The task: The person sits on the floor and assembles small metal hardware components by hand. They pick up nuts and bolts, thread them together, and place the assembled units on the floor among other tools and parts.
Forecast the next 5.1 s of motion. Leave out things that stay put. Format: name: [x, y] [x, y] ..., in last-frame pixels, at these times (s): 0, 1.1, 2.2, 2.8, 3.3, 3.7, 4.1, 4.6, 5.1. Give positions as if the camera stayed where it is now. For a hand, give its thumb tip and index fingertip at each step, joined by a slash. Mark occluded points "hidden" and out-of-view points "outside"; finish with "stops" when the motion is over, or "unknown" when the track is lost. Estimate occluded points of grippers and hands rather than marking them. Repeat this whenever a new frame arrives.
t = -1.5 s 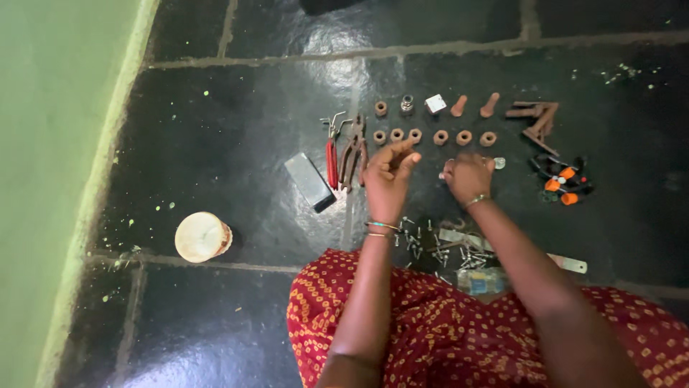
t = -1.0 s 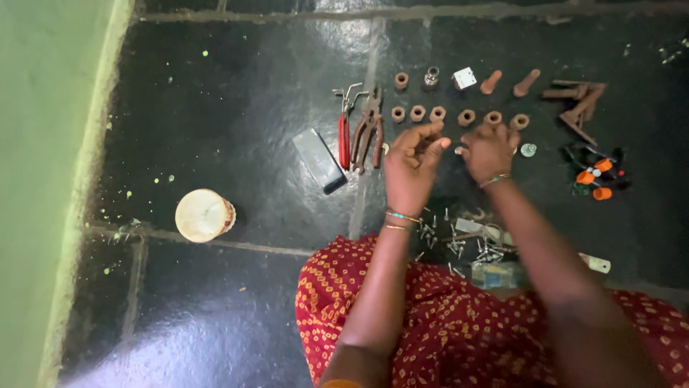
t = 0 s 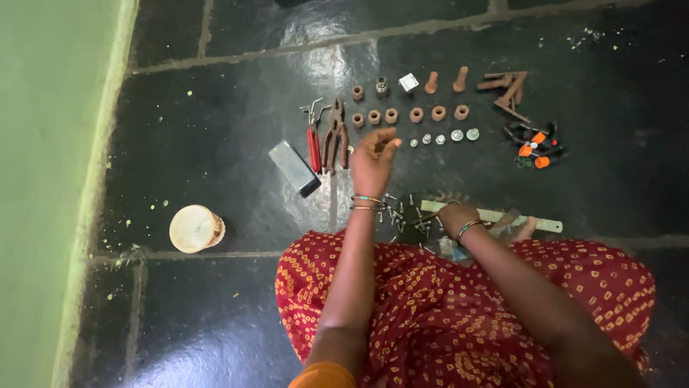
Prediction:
small silver bolt with nut and washer: hidden hidden [438, 165] [434, 161] [434, 161] [433, 158] [431, 156] stops
left hand: [397, 142]/[392, 131] [400, 154]/[393, 142] [439, 171]/[440, 158] [428, 164]/[431, 157] [428, 164]/[430, 158] [424, 161]/[427, 154] [421, 160]/[424, 153] stops
right hand: [448, 222]/[447, 220] [446, 241]/[450, 226] [445, 161]/[441, 160] [441, 175]/[441, 159] [438, 172]/[450, 132] [441, 174]/[463, 128] [468, 170]/[448, 163] [460, 162]/[442, 152] [468, 169]/[444, 167]

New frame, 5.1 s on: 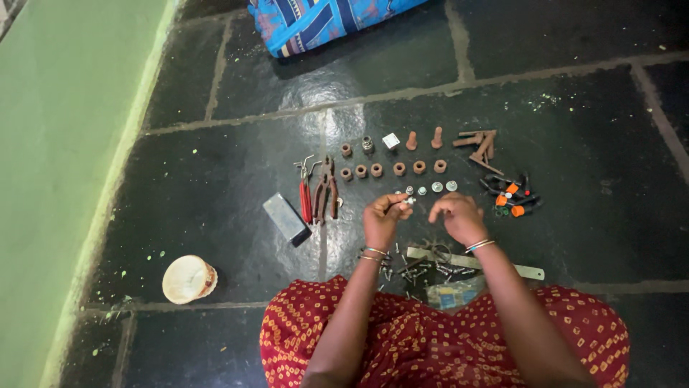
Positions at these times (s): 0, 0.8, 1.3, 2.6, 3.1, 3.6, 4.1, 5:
right hand: [447, 213]/[425, 211] [432, 212]/[419, 199] [428, 206]/[426, 198] [422, 213]/[452, 161] [419, 209]/[454, 157] [443, 209]/[428, 206] [435, 213]/[420, 199] [419, 208]/[420, 202]

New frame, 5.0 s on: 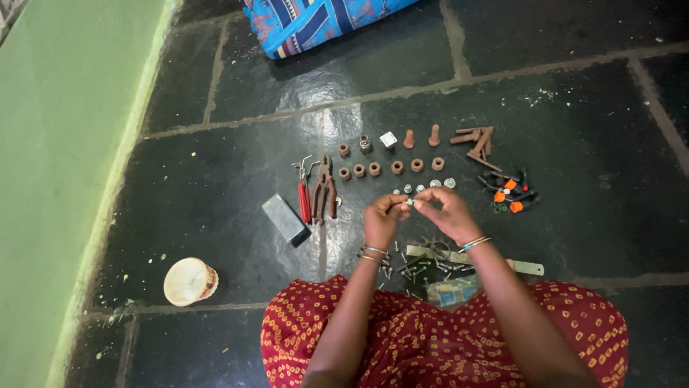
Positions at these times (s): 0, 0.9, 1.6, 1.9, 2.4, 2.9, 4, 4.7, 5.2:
right hand: [416, 206]/[417, 200] [421, 217]/[428, 176] [440, 207]/[426, 198] [436, 206]/[425, 200] [433, 212]/[420, 209] [431, 213]/[423, 201] [414, 211]/[421, 185] [417, 217]/[417, 203] [419, 211]/[418, 203]

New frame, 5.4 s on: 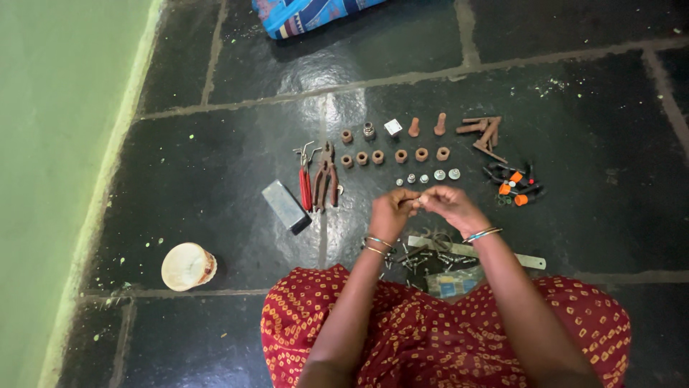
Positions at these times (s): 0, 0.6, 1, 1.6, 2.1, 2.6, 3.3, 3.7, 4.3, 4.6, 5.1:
small silver bolt with nut and washer: [420, 199] [419, 200] [419, 199] [409, 182] [400, 184] [392, 185] stops
metal hose clamp ring: [436, 239] [436, 239] [436, 239] [436, 239] [436, 239] [436, 239] [449, 235] [428, 221] [423, 214] [424, 214] [420, 206]
left hand: [415, 201]/[418, 196] [415, 202]/[416, 195] [412, 201]/[415, 194] [328, 163]/[324, 153] [327, 155]/[321, 143] [333, 157]/[328, 147] [410, 215]/[409, 215] [438, 238]/[426, 213] [435, 227]/[410, 189] [428, 226]/[417, 192] [425, 210]/[416, 191]
right hand: [423, 202]/[420, 198] [425, 205]/[423, 196] [428, 204]/[424, 196] [411, 183]/[410, 179] [393, 176]/[392, 178] [465, 241]/[461, 227] [445, 231]/[450, 227] [435, 209]/[430, 211] [435, 207]/[426, 202] [436, 208]/[427, 203] [435, 202]/[427, 193]

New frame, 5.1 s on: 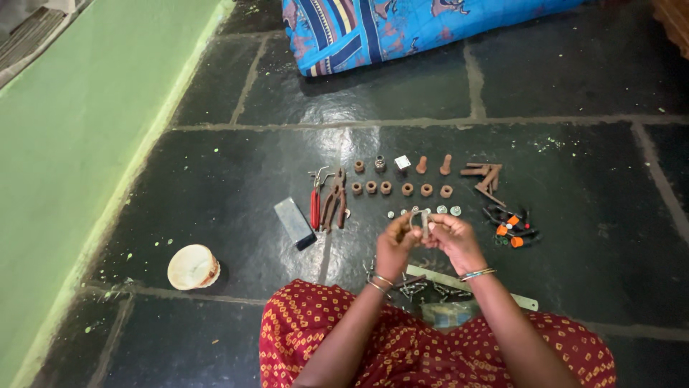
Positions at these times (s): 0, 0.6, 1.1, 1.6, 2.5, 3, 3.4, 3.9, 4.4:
left hand: [422, 232]/[415, 215] [408, 224]/[413, 223] [409, 228]/[412, 224] [409, 226]/[411, 224] [405, 224]/[408, 222] [407, 229]/[408, 229] [409, 226]/[411, 224] [424, 240]/[418, 228] [417, 235]/[411, 218]
right hand: [432, 227]/[425, 219] [419, 241]/[417, 211] [420, 241]/[418, 210] [415, 242]/[418, 212] [419, 233]/[416, 216] [425, 230]/[418, 220] [419, 233]/[420, 216] [423, 238]/[419, 218] [422, 238]/[414, 218]

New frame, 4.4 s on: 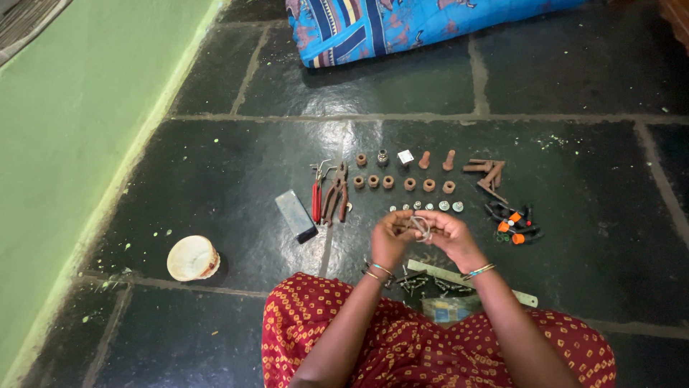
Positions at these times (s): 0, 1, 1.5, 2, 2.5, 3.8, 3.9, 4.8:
metal hose clamp ring: [420, 228] [420, 232] [421, 235] [422, 236] [413, 229] [363, 177] [352, 176] [350, 212]
left hand: [418, 231]/[412, 214] [421, 248]/[416, 214] [421, 249]/[427, 220] [425, 249]/[427, 227] [415, 236]/[413, 217] [362, 179]/[361, 174] [352, 177]/[351, 174] [342, 208]/[340, 202]
right hand: [424, 234]/[416, 214] [423, 246]/[415, 216] [425, 249]/[419, 223] [423, 252]/[417, 225] [420, 234]/[415, 226] [443, 223]/[439, 218] [443, 223]/[439, 218] [438, 226]/[433, 222]

